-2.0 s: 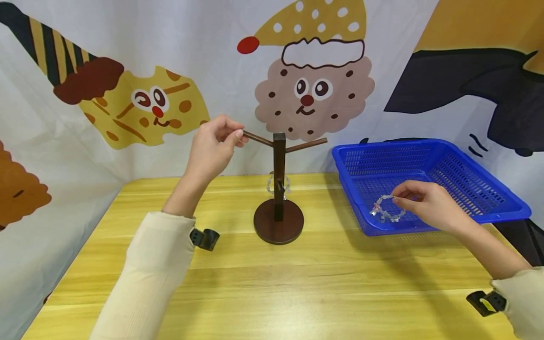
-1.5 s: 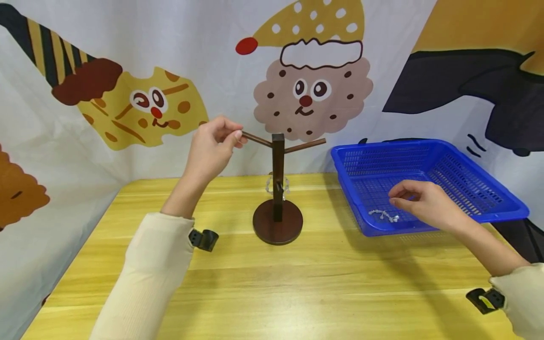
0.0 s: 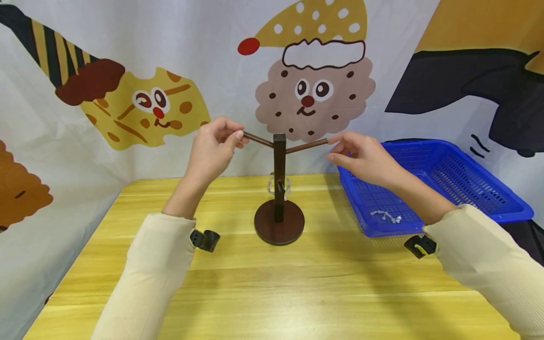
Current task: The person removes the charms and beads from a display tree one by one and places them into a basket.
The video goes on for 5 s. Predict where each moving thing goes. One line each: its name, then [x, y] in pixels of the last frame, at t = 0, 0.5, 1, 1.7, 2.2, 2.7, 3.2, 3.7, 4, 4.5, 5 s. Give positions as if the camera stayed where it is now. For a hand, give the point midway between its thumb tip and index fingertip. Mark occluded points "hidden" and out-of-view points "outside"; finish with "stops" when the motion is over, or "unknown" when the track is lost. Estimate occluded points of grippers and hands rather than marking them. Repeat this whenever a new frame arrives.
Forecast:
left hand: [245, 132] [244, 131] [245, 131] [247, 135] [269, 172] [290, 193] [283, 191] [272, 187] [267, 184] [260, 179] [255, 172]
right hand: [329, 151] [323, 144] [322, 145] [322, 145] [323, 145] [324, 146] [325, 149] [325, 156] [323, 161] [315, 170] [302, 177]

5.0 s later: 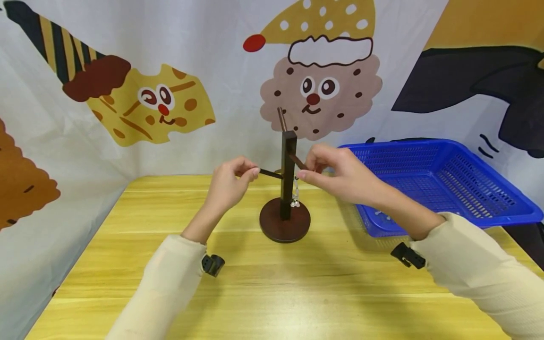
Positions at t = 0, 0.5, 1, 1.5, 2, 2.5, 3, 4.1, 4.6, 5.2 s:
clear bead bracelet with silver charm: [296, 193] [296, 193] [296, 193] [296, 193] [296, 193] [296, 193] [296, 193] [298, 201] [301, 199] [313, 193]
right hand: [307, 176] [296, 179] [286, 182] [293, 186] [308, 197] [305, 203] [298, 206] [300, 206] [306, 203] [317, 197]

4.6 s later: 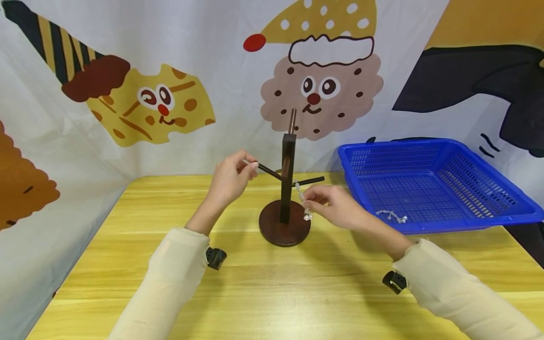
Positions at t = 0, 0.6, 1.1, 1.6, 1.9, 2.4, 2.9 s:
clear bead bracelet with silver charm: [303, 201] [314, 196] [324, 191] [332, 187] [342, 183] [369, 184] [395, 199]
right hand: [306, 204] [318, 197] [328, 192] [336, 186] [349, 183] [380, 182] [407, 195]

